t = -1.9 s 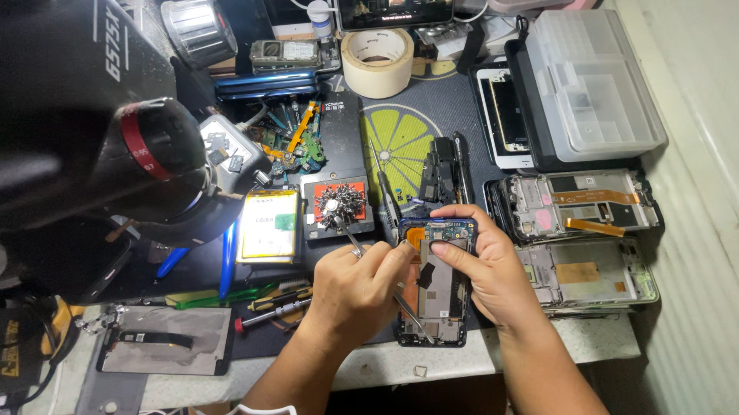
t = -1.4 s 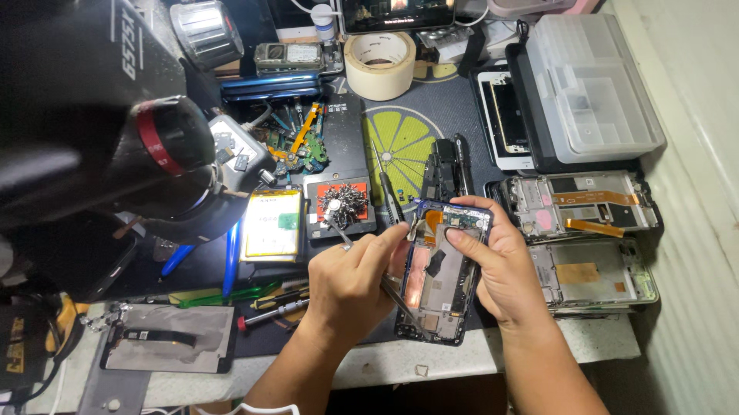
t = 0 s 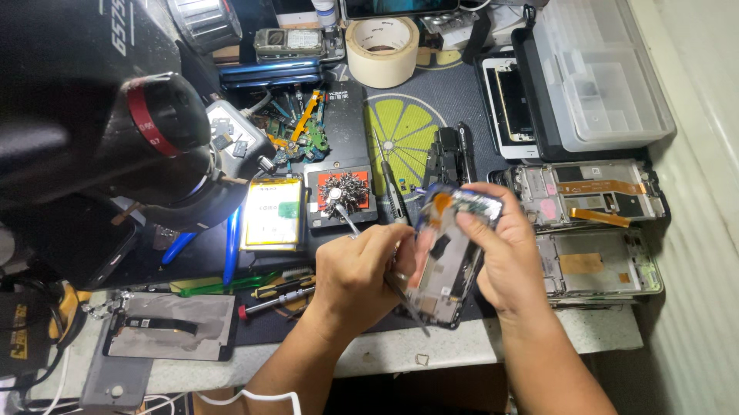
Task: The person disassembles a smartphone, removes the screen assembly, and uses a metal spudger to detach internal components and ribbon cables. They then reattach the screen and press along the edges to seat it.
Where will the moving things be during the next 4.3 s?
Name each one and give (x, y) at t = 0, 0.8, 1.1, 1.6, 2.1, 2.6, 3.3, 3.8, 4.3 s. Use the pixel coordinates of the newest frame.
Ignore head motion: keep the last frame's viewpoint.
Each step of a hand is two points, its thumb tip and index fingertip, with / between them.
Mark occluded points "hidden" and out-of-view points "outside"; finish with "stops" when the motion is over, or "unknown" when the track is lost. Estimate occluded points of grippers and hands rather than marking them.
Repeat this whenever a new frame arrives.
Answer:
opened blue smartphone frame: (451, 256) (608, 219) (579, 232) (486, 254) (426, 245) (430, 249) (432, 254) (436, 255) (416, 226)
thin metal spudger: (385, 274) (384, 273) (398, 268) (394, 342) (326, 312) (336, 313) (339, 308) (338, 323) (308, 325)
left hand: (416, 252)/(410, 233) (394, 246)/(401, 235) (418, 265)/(404, 263) (422, 328)/(426, 306) (359, 279)/(372, 293) (363, 289)/(378, 307) (364, 287)/(379, 309) (370, 295)/(381, 318) (348, 276)/(362, 298)
right hand: (461, 216)/(470, 189) (673, 216)/(696, 189) (639, 227)/(692, 194) (535, 234)/(557, 199) (476, 254)/(520, 200) (478, 251)/(518, 196) (481, 250)/(516, 197) (484, 249)/(515, 202) (559, 237)/(556, 226)

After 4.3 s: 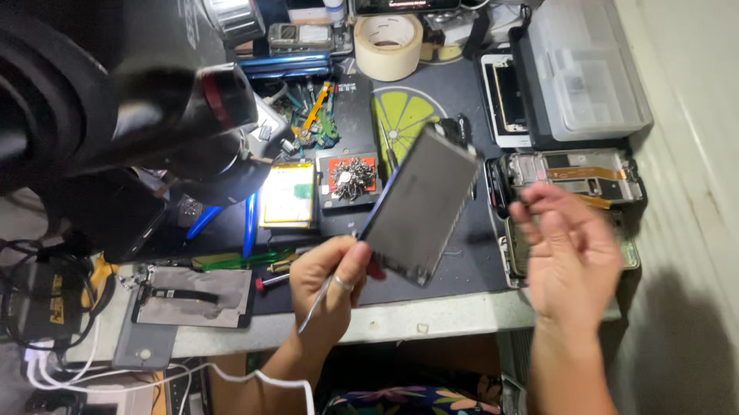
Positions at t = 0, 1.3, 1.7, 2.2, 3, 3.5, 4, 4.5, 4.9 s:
opened blue smartphone frame: (423, 204) (610, 283) (603, 288) (519, 302) (455, 285) (452, 268) stops
thin metal spudger: (323, 293) (438, 341) (433, 328) (379, 305) (335, 341) (357, 347) (371, 350) (384, 345) (413, 300)
left hand: (360, 249)/(372, 271) (453, 342)/(477, 306) (443, 322)/(465, 287) (394, 295)/(410, 266) (383, 326)/(381, 298) (389, 313)/(392, 299) (389, 323)/(397, 307) (397, 320)/(405, 298) (423, 277)/(429, 258)
right hand: (553, 214)/(550, 206) (602, 316)/(604, 302) (595, 317)/(599, 295) (525, 325)/(519, 303) (457, 306)/(452, 294) (439, 295)/(455, 258) stops

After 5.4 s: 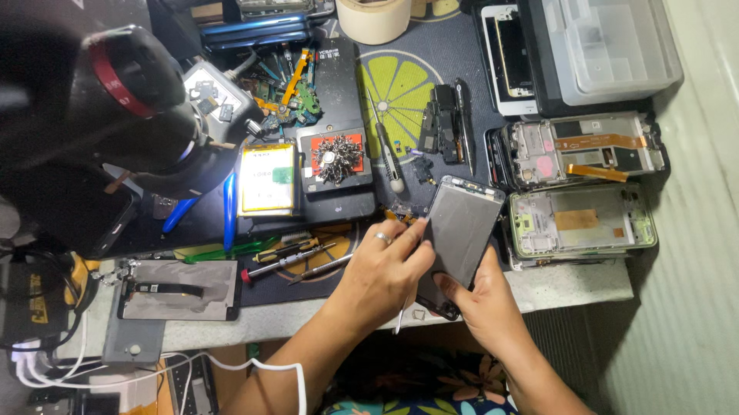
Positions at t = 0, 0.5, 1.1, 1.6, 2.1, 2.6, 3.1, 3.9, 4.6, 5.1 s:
opened blue smartphone frame: (457, 244) (457, 246) (458, 244) (456, 246) (459, 245) (458, 246) (461, 245) (461, 250) (461, 267) (462, 268)
thin metal spudger: (408, 294) (403, 304) (407, 296) (401, 320) (413, 291) (416, 285) (421, 279) (407, 306) (391, 310) (394, 307)
left hand: (417, 262)/(424, 247) (411, 277)/(417, 264) (420, 277)/(423, 255) (412, 297)/(416, 275) (425, 272)/(425, 253) (429, 266)/(429, 245) (437, 259)/(434, 233) (421, 276)/(426, 257) (420, 281)/(415, 276) (423, 274)/(414, 269)
right hand: (436, 276)/(453, 240) (437, 278)/(453, 238) (438, 275)/(456, 235) (439, 275)/(457, 235) (438, 276)/(457, 235) (437, 276)/(458, 233) (439, 276)/(458, 233) (440, 277)/(458, 235) (447, 296)/(465, 250) (446, 295)/(462, 252)

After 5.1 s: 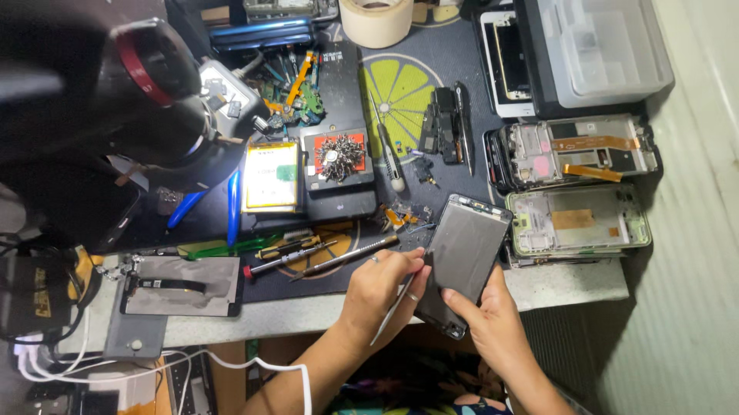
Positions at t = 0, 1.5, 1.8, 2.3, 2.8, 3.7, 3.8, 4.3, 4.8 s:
opened blue smartphone frame: (462, 265) (463, 264) (463, 264) (457, 263) (461, 264) (464, 262) (464, 262) (466, 273) (465, 280)
thin metal spudger: (396, 301) (411, 309) (415, 305) (384, 279) (403, 303) (426, 288) (420, 299) (407, 293) (420, 250)
left hand: (424, 268)/(416, 264) (429, 270)/(422, 265) (431, 268)/(425, 260) (421, 255)/(410, 253) (425, 270)/(421, 265) (438, 254)/(436, 242) (433, 263)/(433, 252) (438, 244)/(430, 239) (442, 236)/(430, 231)
right hand: (446, 291)/(462, 249) (446, 292)/(463, 249) (446, 293)/(462, 251) (443, 292)/(461, 249) (445, 290)/(462, 251) (444, 291)/(463, 248) (444, 292)/(463, 249) (451, 301)/(469, 259) (462, 319)/(474, 262)

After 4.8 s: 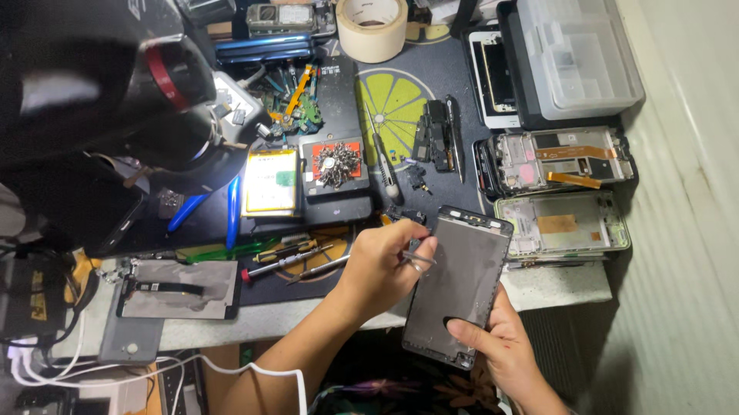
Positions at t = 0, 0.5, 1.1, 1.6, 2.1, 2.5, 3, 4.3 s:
opened blue smartphone frame: (457, 287) (448, 299) (458, 315) (455, 308) (447, 309) (455, 296) (452, 277) (446, 280)
thin metal spudger: (413, 256) (415, 268) (399, 258) (392, 261) (361, 273) (355, 274) (331, 288) (370, 317)
left hand: (434, 243)/(423, 238) (424, 248)/(410, 244) (396, 234)/(382, 246) (404, 261)/(383, 264) (381, 267)/(381, 262) (383, 271)/(377, 262) (365, 270)/(360, 263) (383, 288)/(380, 287)
right hand: (454, 324)/(465, 270) (448, 332)/(454, 279) (465, 346)/(462, 290) (463, 323)/(455, 293) (449, 331)/(452, 294) (465, 311)/(489, 267) (445, 333)/(483, 253) (450, 329)/(471, 256)

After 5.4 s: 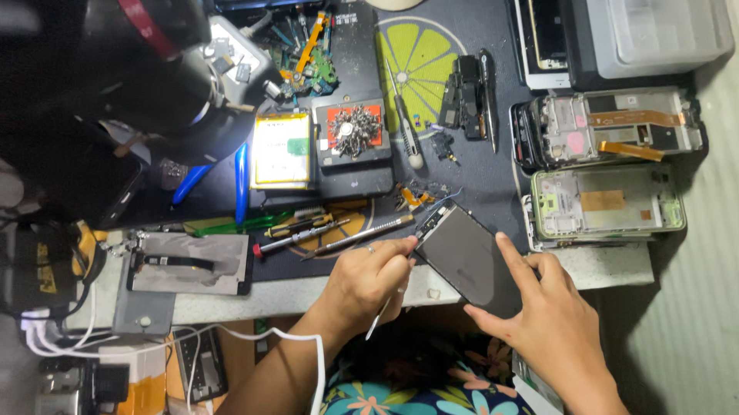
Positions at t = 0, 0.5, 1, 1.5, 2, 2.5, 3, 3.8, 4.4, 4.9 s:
thin metal spudger: (388, 296) (389, 299) (390, 301) (389, 302) (389, 304) (378, 313) (383, 317) (387, 303) (394, 298) (381, 306)
left hand: (406, 268)/(398, 270) (401, 278)/(402, 272) (409, 277)/(404, 271) (408, 278)/(403, 272) (409, 276)/(403, 274) (402, 280)/(396, 276) (402, 291)/(397, 282) (403, 278)/(399, 276) (414, 264)/(407, 264) (400, 279)/(394, 276)

